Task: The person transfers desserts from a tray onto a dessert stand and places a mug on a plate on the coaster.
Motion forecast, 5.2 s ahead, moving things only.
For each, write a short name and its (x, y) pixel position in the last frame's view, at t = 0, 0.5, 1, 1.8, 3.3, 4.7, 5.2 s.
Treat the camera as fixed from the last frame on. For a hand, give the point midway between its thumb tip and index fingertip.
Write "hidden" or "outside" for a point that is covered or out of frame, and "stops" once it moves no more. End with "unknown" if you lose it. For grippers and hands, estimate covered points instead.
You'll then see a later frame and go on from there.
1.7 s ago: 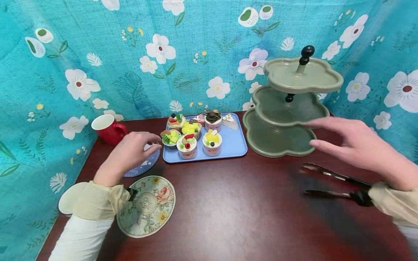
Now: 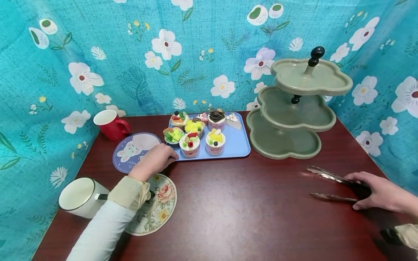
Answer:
metal tongs with black handles: (347, 189) (348, 189) (340, 181) (306, 163) (238, 148) (231, 146) (230, 144)
right hand: (352, 194) (353, 194) (346, 186) (313, 169) (250, 152) (242, 153) (242, 153)

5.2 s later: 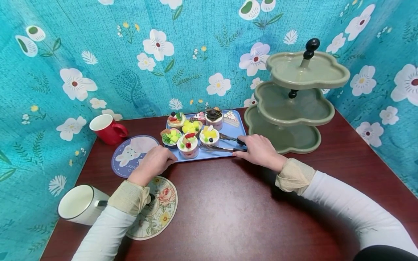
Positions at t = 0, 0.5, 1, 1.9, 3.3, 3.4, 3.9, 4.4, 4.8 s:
metal tongs with black handles: (227, 144) (228, 143) (232, 143) (241, 141) (262, 135) (263, 135) (267, 135) (271, 133) (274, 132)
cupcake with yellow fruit and blueberry: (210, 138) (211, 138) (214, 137) (222, 133) (243, 124) (244, 124) (248, 123) (253, 121) (256, 119)
right hand: (241, 151) (241, 151) (243, 149) (253, 147) (274, 143) (275, 143) (277, 140) (281, 136) (284, 137)

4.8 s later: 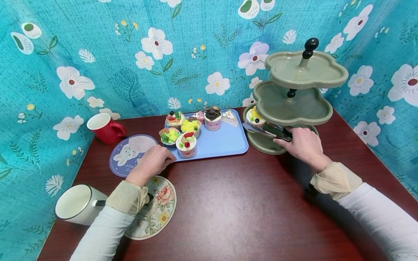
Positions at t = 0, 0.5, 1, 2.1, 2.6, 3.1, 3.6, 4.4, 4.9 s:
metal tongs with black handles: (272, 131) (275, 131) (276, 130) (276, 130) (277, 131) (283, 135) (294, 143) (254, 139) (238, 131)
right hand: (283, 136) (286, 135) (288, 136) (288, 134) (288, 139) (296, 143) (304, 153) (265, 146) (250, 137)

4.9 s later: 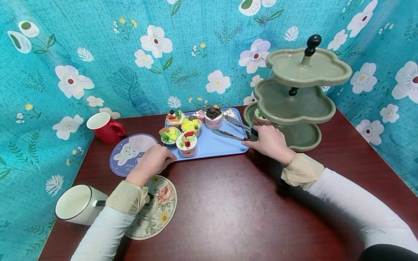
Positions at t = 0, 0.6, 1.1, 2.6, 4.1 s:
metal tongs with black handles: (239, 130) (229, 126) (225, 125) (225, 124) (241, 127)
chocolate-topped cupcake: (214, 117) (214, 117) (213, 116) (212, 114) (222, 116)
right hand: (251, 136) (241, 134) (237, 133) (235, 127) (250, 130)

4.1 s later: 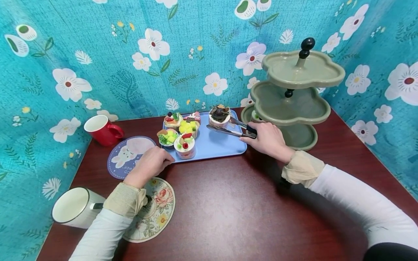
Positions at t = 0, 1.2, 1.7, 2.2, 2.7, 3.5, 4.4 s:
metal tongs with black handles: (238, 128) (259, 142) (268, 144) (275, 145) (278, 145) (284, 145) (288, 146)
chocolate-topped cupcake: (219, 117) (238, 129) (247, 131) (253, 132) (257, 133) (264, 132) (269, 133)
right hand: (247, 131) (269, 144) (277, 148) (284, 150) (288, 149) (294, 149) (298, 149)

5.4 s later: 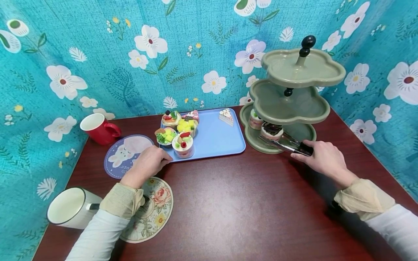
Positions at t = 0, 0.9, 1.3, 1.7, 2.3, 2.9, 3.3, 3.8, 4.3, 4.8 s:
metal tongs with black handles: (291, 144) (295, 146) (303, 150) (309, 156) (294, 163) (245, 157) (223, 154) (210, 149) (203, 150) (200, 149)
right hand: (301, 147) (304, 151) (312, 157) (318, 165) (301, 172) (255, 163) (234, 160) (226, 158) (214, 156) (210, 154)

